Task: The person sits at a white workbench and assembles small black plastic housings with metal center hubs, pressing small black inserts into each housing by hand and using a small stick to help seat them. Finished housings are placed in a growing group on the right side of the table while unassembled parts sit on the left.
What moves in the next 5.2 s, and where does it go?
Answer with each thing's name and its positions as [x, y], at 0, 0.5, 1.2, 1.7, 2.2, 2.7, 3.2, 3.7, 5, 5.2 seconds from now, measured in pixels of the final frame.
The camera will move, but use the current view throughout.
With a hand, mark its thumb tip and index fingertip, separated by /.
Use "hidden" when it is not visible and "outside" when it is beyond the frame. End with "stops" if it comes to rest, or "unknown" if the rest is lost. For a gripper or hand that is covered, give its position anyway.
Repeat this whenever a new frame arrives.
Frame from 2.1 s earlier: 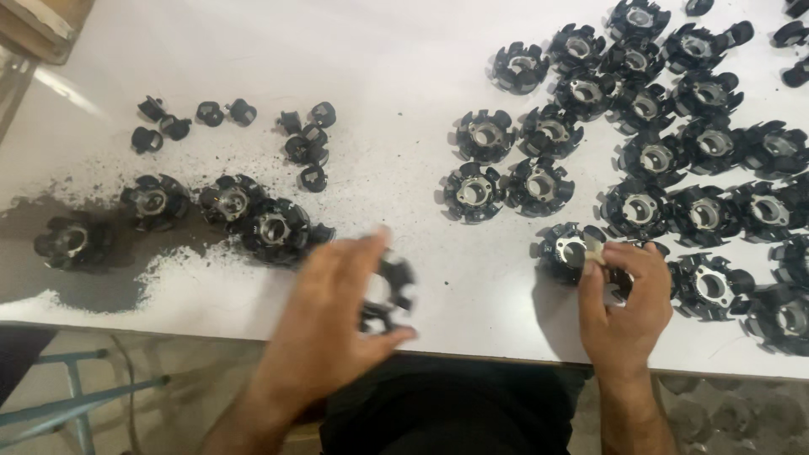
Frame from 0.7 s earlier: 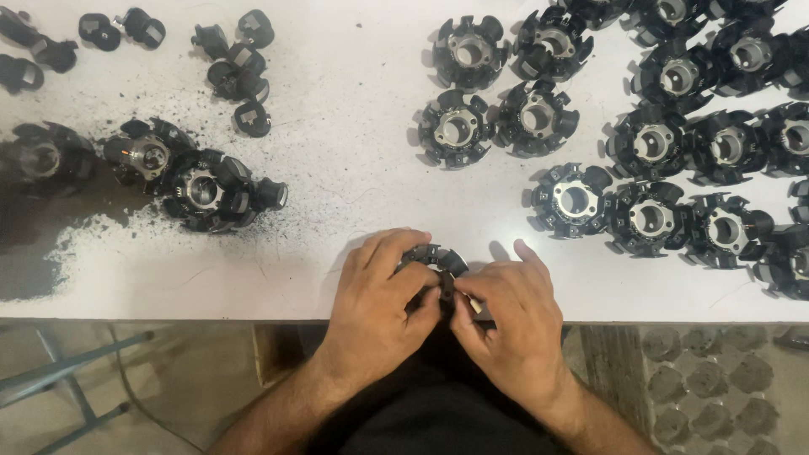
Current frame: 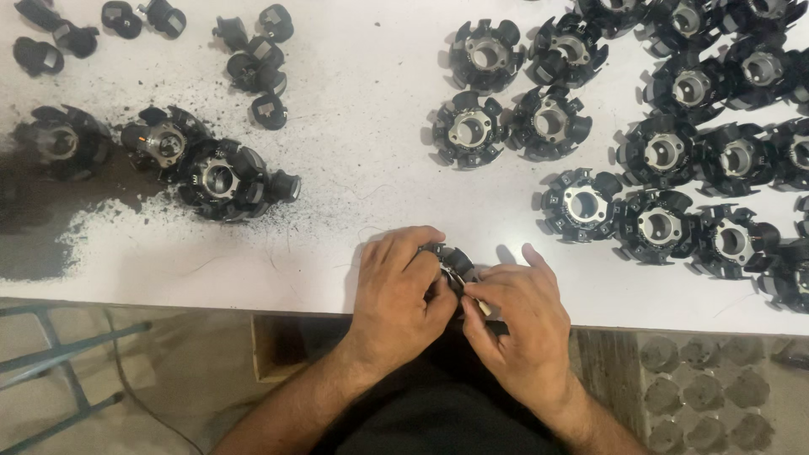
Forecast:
black housing with metal hub: [445, 278] [441, 280] [441, 281] [438, 280] [441, 285] [442, 285] [447, 284] [517, 235] [525, 205] [525, 205]
black housing with metal hub: [219, 179] [219, 179] [219, 179] [219, 179] [219, 179] [219, 179] [219, 179] [219, 179] [446, 282] [446, 285]
black housing with metal hub: [583, 205] [583, 205] [583, 205] [583, 205] [583, 205] [583, 205] [583, 205] [583, 191] [597, 179] [597, 179]
small pale stick tool: [480, 305] [477, 299] [485, 282] [483, 281] [465, 296] [461, 296] [456, 284] [547, 242] [478, 312] [481, 312]
left hand: [442, 281]/[440, 272] [439, 274]/[430, 267] [432, 273]/[430, 248] [423, 283]/[429, 266] [427, 273]/[429, 257] [427, 284]/[429, 267] [431, 285]/[428, 273] [298, 225]/[242, 137] [444, 298]/[433, 278] [438, 294]/[431, 279]
right hand: [467, 302]/[472, 285] [467, 297]/[469, 283] [469, 278]/[478, 266] [464, 280]/[474, 266] [453, 295]/[461, 285] [454, 297]/[462, 290] [453, 292]/[462, 289] [530, 234]/[538, 225] [465, 310]/[472, 297] [469, 308]/[477, 297]

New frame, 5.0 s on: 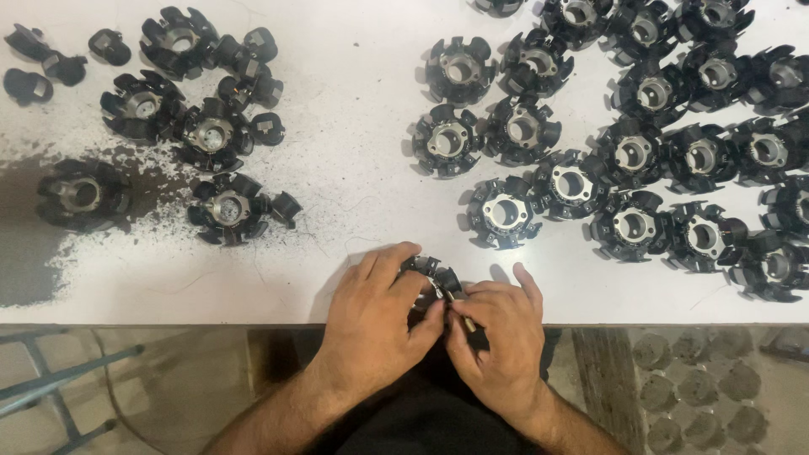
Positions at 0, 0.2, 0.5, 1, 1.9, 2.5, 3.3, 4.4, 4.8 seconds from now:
black housing with metal hub: [427, 288] [428, 291] [428, 291] [431, 295] [429, 293] [434, 293] [436, 301] [465, 298] [549, 244]
small pale stick tool: [465, 318] [469, 319] [467, 320] [464, 319] [465, 317] [469, 291] [465, 304] [497, 305] [576, 245]
left hand: [432, 306]/[420, 287] [426, 302]/[418, 288] [431, 302]/[422, 286] [434, 310]/[432, 296] [430, 292]/[430, 278] [420, 283]/[413, 268] [419, 290]/[422, 274] [369, 288]/[351, 260] [264, 228]/[157, 142]
right hand: [454, 317]/[459, 304] [457, 315]/[463, 303] [455, 316]/[461, 303] [453, 314]/[457, 301] [455, 309]/[458, 301] [461, 292]/[470, 284] [452, 302]/[461, 291] [484, 298]/[494, 291] [561, 236]/[576, 230]

